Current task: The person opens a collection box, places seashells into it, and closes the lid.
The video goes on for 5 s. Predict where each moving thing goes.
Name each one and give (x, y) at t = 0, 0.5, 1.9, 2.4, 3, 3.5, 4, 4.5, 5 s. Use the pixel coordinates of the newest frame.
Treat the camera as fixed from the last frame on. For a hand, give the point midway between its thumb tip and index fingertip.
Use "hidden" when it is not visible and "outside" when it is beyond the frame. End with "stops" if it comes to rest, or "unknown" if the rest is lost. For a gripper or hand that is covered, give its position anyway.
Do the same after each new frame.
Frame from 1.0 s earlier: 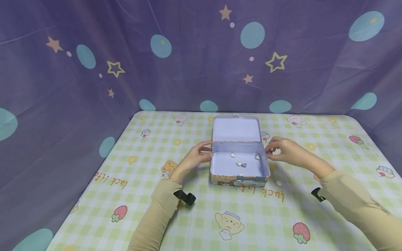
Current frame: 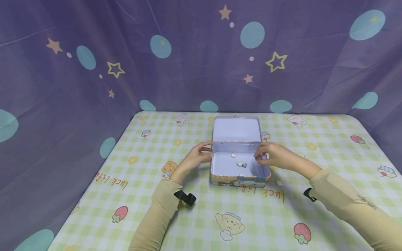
purple-rimmed seashell: (258, 159) (247, 162) stops
right hand: (251, 160) (256, 157) (288, 152) (294, 155) (295, 156) stops

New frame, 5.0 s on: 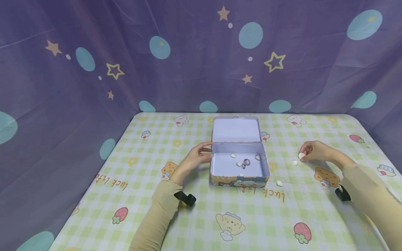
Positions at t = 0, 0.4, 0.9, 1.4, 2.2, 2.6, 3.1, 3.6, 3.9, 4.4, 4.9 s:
large white seashell: (301, 155) (301, 154) (299, 152) (295, 149) (284, 148) (276, 148) (268, 150) (262, 154) (260, 156) (258, 159) (259, 170)
right hand: (296, 157) (295, 155) (295, 153) (290, 150) (278, 148) (271, 149) (263, 151) (258, 156) (256, 157) (254, 159) (260, 154)

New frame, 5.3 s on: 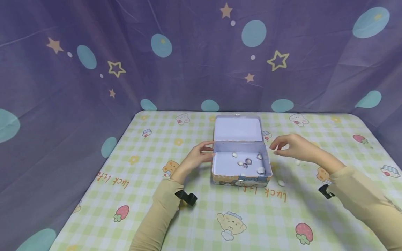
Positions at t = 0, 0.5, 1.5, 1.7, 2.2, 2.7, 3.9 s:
right hand: (268, 151) (276, 152) (291, 157) (293, 160) (293, 162) stops

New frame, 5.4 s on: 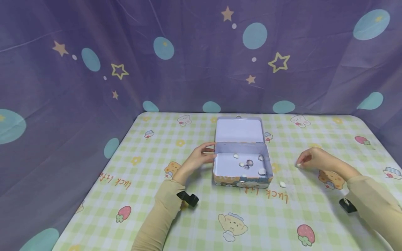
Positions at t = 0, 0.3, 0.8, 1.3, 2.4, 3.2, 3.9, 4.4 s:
small white seashell: (298, 165) (297, 163) (296, 159) (292, 153) (274, 145) (256, 146) (243, 150) (238, 155)
right hand: (294, 166) (294, 164) (291, 160) (286, 154) (269, 145) (252, 146) (239, 151) (234, 156)

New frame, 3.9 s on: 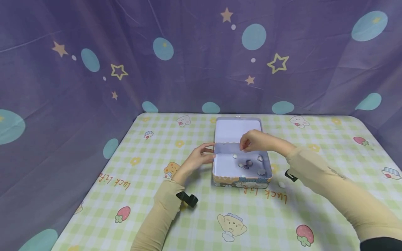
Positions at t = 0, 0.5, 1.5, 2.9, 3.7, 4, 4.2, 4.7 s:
small white seashell: (242, 151) (237, 156) hidden (255, 176) stops
right hand: (238, 152) (233, 156) (240, 156) (273, 165) (278, 182) (277, 185) stops

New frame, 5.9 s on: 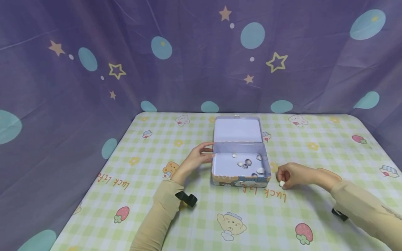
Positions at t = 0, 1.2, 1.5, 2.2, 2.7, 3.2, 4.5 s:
white seashell: (281, 183) (284, 177) (284, 169) (276, 159) (265, 157) (256, 156) (234, 162)
right hand: (278, 185) (280, 176) (279, 169) (271, 159) (261, 157) (251, 156) (230, 162)

